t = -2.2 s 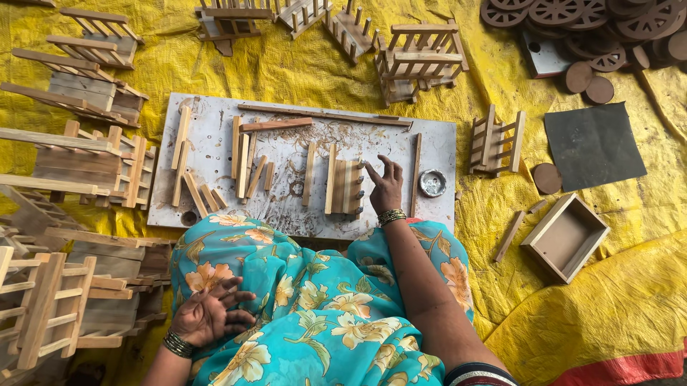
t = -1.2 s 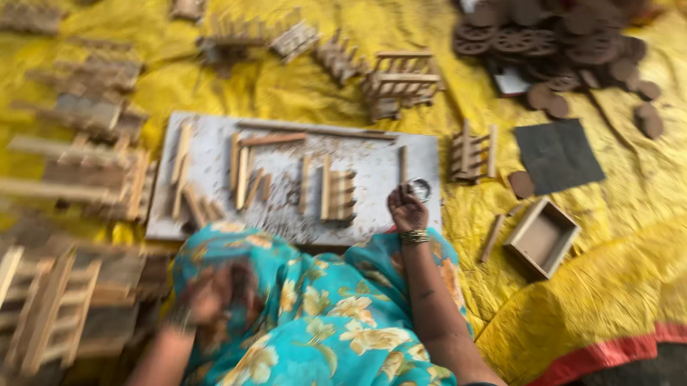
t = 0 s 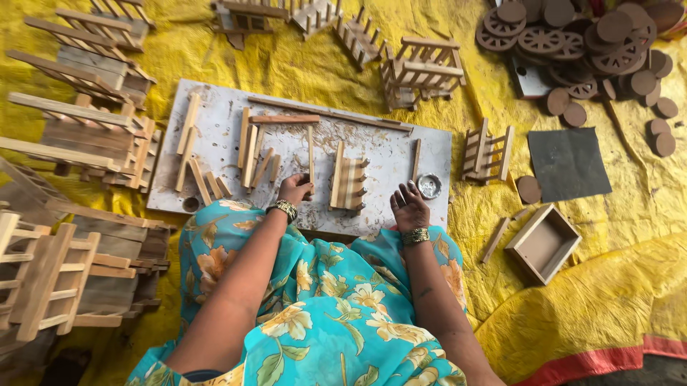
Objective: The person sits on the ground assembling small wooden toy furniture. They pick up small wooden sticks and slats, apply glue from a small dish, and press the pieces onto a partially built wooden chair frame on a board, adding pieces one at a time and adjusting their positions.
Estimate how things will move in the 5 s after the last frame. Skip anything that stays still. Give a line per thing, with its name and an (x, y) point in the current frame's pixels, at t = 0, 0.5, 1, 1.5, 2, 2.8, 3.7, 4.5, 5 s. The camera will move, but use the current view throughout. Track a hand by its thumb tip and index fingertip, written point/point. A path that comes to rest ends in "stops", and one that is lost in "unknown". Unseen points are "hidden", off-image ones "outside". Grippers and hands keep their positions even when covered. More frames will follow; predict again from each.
light wooden rail stick: (311, 159) (337, 185) (349, 217) (391, 188) (401, 188) (408, 197) (381, 187) (391, 181) (376, 181)
left hand: (323, 174)/(323, 169) (335, 212)/(340, 201) (348, 217)/(350, 204) (335, 206)/(337, 201) (332, 205)/(334, 198) (321, 204)/(325, 199) stops
right hand: (410, 186)/(410, 173) (348, 195)/(364, 174) (357, 211)/(377, 187) (382, 194)/(408, 178) (393, 192)/(420, 180) (402, 193)/(430, 189) (373, 198)/(394, 184) (383, 192)/(400, 181) (370, 195)/(386, 184)

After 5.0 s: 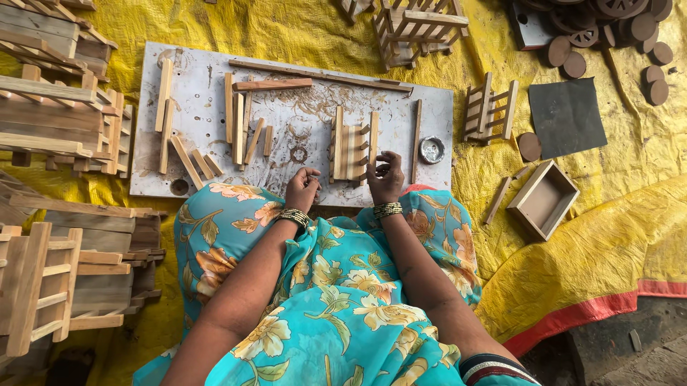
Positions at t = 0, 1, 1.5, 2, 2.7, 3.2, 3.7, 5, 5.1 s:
right hand: (367, 159)/(383, 146) (366, 157)/(382, 145) (366, 157)/(381, 146) (382, 152)/(396, 142) (365, 155)/(387, 131) (364, 155)/(384, 132) (386, 140)/(394, 110) (361, 143)/(372, 111) (361, 144)/(372, 112)

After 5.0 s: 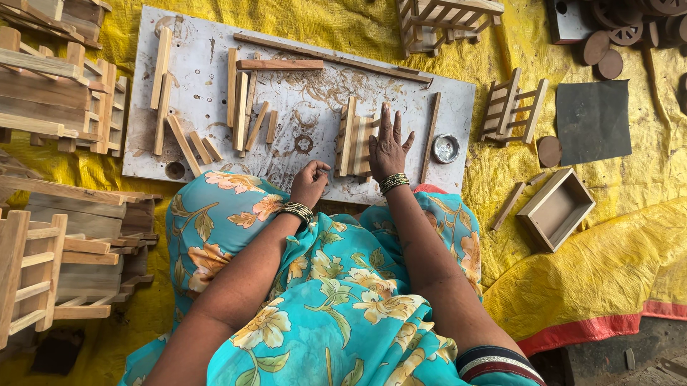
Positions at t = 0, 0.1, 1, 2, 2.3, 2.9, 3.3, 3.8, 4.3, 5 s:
left hand: (329, 172)/(332, 166) (329, 172)/(332, 166) (329, 173)/(332, 167) (327, 166)/(330, 160) (323, 166)/(327, 159) (321, 168)/(324, 161) (328, 163)/(328, 157) (336, 141)/(334, 134) (336, 148)/(339, 148) (343, 143)/(342, 140)
right hand: (370, 135)/(385, 101) (370, 135)/(385, 102) (369, 135)/(386, 103) (444, 122)/(475, 100) (439, 141)/(465, 124) (425, 144)/(443, 125) (392, 148)/(400, 126) (380, 168)/(384, 126) (380, 169)/(383, 133) (377, 170)/(381, 134)

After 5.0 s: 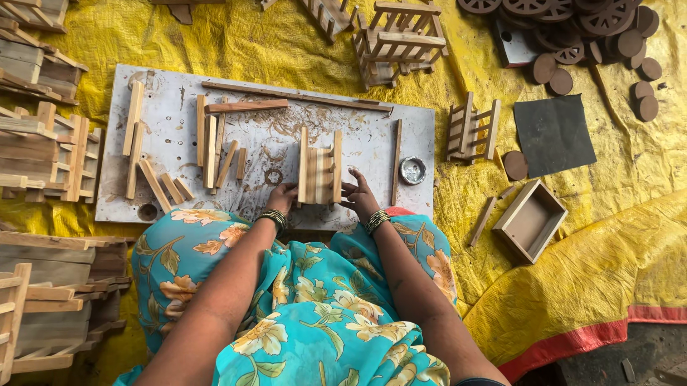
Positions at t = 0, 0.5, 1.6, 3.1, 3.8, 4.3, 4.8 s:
light wooden rail stick: (337, 166) (336, 168) (201, 123) outside (99, 342) (96, 349) (88, 370)
wooden toy frame with rail: (319, 172) (317, 174) (181, 145) outside (92, 367) (85, 374) outside
left hand: (308, 175)/(309, 172) (307, 179)/(310, 174) (159, 180)/(166, 172) outside outside/(85, 377) outside outside
right hand: (345, 198)/(347, 163) (343, 198)/(344, 164) (361, 172)/(360, 148) (360, 155)/(357, 137) (362, 161)/(359, 143) (362, 161)/(360, 140) (362, 173)/(360, 151)

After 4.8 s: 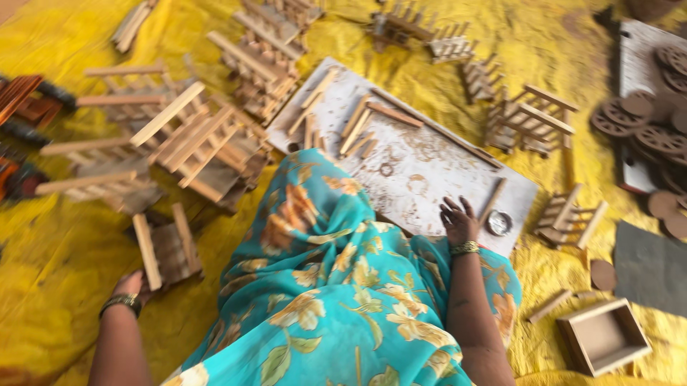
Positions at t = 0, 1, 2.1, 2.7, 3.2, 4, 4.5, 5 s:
wooden toy frame with bare pegs: (408, 25) (408, 25) (408, 25) (408, 25) (408, 21) (457, 156) (464, 179) (451, 197)
left hand: (152, 253)/(167, 250) (229, 156)/(223, 150) (380, 151)/(370, 153) (397, 183)/(393, 183) (400, 197)/(393, 197) (387, 173)/(382, 171) (383, 167)/(378, 168) (375, 174)/(370, 171)
right hand: (454, 206)/(460, 190) (446, 212)/(454, 198) (444, 188)/(453, 175) (432, 33)/(453, 16) (423, 23)/(448, 7) (478, 173)/(507, 167) (460, 199)/(494, 195) (456, 215)/(456, 209)

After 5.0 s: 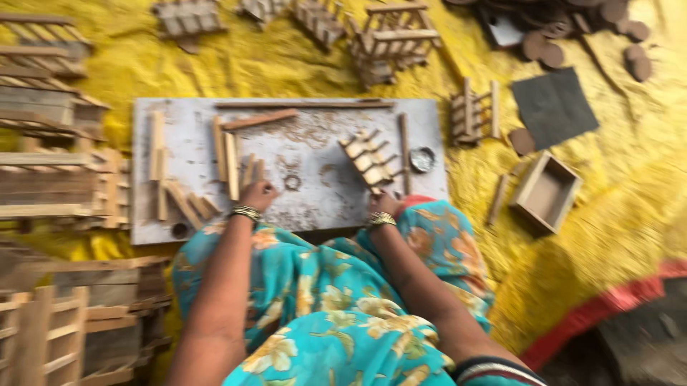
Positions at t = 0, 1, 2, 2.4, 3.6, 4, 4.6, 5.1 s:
reddish wooden stick: (260, 119) (260, 119) (260, 119) (260, 119) (262, 122) (312, 162) (308, 171) (308, 171)
tan wooden stick: (184, 204) (184, 204) (185, 190) (190, 181) (192, 188) stops
pale cream wooden stick: (232, 166) (232, 166) (232, 166) (232, 166) (232, 166) (232, 166) (233, 164) (289, 164)
left hand: (289, 187)/(281, 185) (287, 184)/(284, 186) (185, 188)/(171, 190) (187, 169)/(175, 170) (267, 114)/(260, 107) (315, 163)/(309, 157) (231, 185)/(222, 183) (289, 178)/(283, 171)
right hand: (386, 175)/(382, 166) (375, 181)/(387, 178) (352, 188)/(357, 167) (345, 187)/(347, 168) (342, 188)/(345, 168) stops

